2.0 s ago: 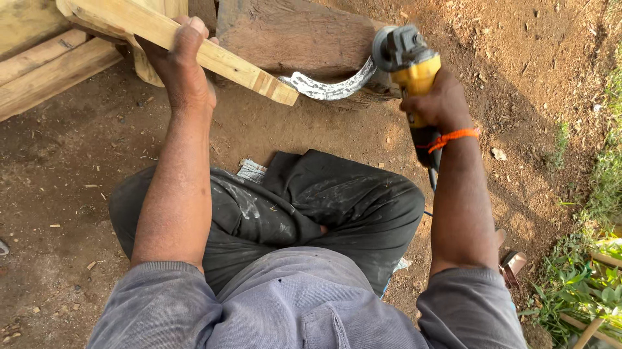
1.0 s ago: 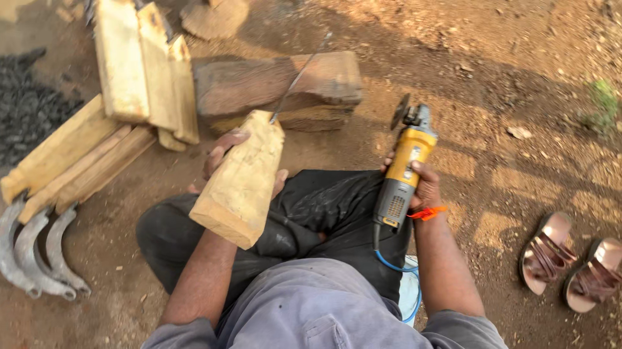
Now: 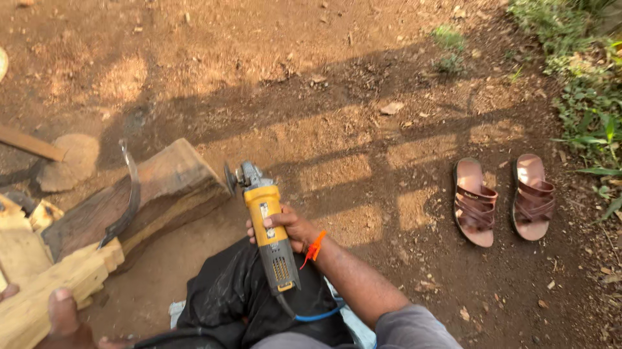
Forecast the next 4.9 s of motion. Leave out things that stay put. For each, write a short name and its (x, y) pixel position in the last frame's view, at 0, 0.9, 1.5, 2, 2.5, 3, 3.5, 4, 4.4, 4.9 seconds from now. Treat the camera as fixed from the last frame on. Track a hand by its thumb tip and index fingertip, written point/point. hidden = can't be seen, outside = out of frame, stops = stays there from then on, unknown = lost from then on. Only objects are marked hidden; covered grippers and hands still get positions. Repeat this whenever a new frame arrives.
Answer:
curved blade with wooden base: (68, 279) (63, 255) (92, 274) (55, 299) (74, 294) (75, 296) (89, 282) (162, 258) (170, 252) (173, 250)
yellow angle grinder: (266, 221) (253, 201) (257, 194) (260, 200) (262, 195) (261, 197) (258, 196) (232, 144) (212, 133) (200, 123)
left hand: (65, 283)/(9, 284) (114, 243)/(4, 252) (141, 262)/(70, 280) (118, 294)/(22, 302) (129, 292)/(54, 301) (132, 290)/(54, 300) (144, 282)/(80, 287) (198, 280)/(192, 280) (204, 276)/(199, 278) (208, 274)/(203, 276)
right hand: (266, 221)/(252, 210) (249, 202)/(241, 190) (253, 197)/(247, 186) (255, 202)/(248, 191) (258, 199)/(252, 187) (254, 201)/(250, 187) (250, 201)/(247, 189) (230, 163)/(231, 131) (210, 153)/(214, 122) (204, 143)/(205, 108)

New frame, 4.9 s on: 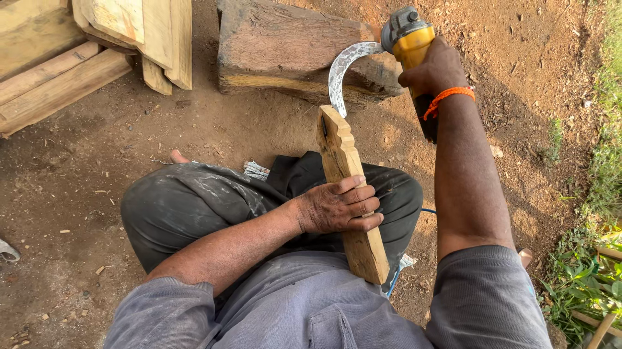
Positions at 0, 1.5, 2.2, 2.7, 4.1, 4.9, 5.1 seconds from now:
yellow angle grinder: (417, 63) (404, 56) (419, 78) (419, 74) (410, 73) (406, 75) (406, 70)
right hand: (406, 84)/(431, 53) (393, 80)/(411, 51) (408, 95)/(432, 65) (403, 97)/(430, 63) (400, 98)/(426, 64) stops

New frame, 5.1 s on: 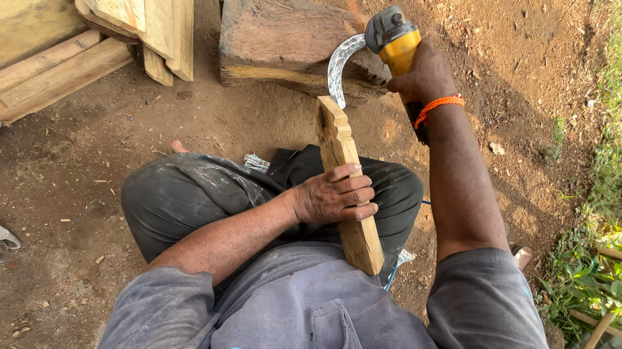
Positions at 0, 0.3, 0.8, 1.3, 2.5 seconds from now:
yellow angle grinder: (403, 63) (401, 64) (396, 70) (394, 70) (385, 69)
right hand: (392, 90)/(419, 56) (388, 91)/(416, 56) (388, 94)/(415, 58) (391, 97)/(413, 60) (381, 97)/(403, 59)

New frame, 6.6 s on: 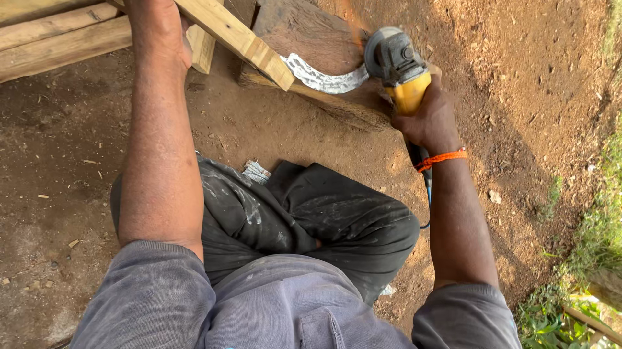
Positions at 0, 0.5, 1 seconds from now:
right hand: (398, 112)/(429, 68) (395, 116)/(425, 76) (388, 120)/(416, 85)

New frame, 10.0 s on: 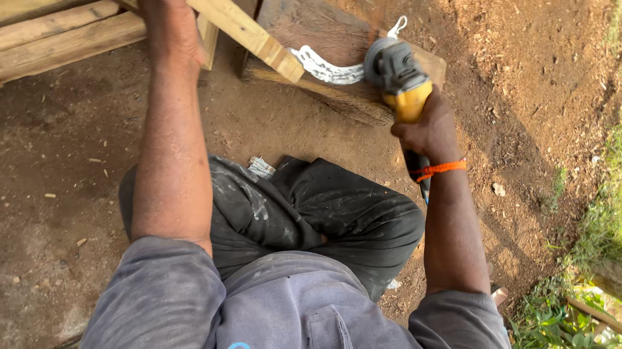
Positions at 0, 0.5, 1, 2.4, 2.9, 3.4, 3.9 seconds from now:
yellow angle grinder: (409, 105) (370, 100) (424, 80) (450, 213) (445, 208) (444, 204) (460, 185)
right hand: (394, 126)/(422, 86) (362, 123)/(378, 77) (406, 104)/(430, 65) (456, 219)/(444, 191) (449, 215)/(439, 189) (449, 207)/(438, 184) (447, 206)/(435, 183)

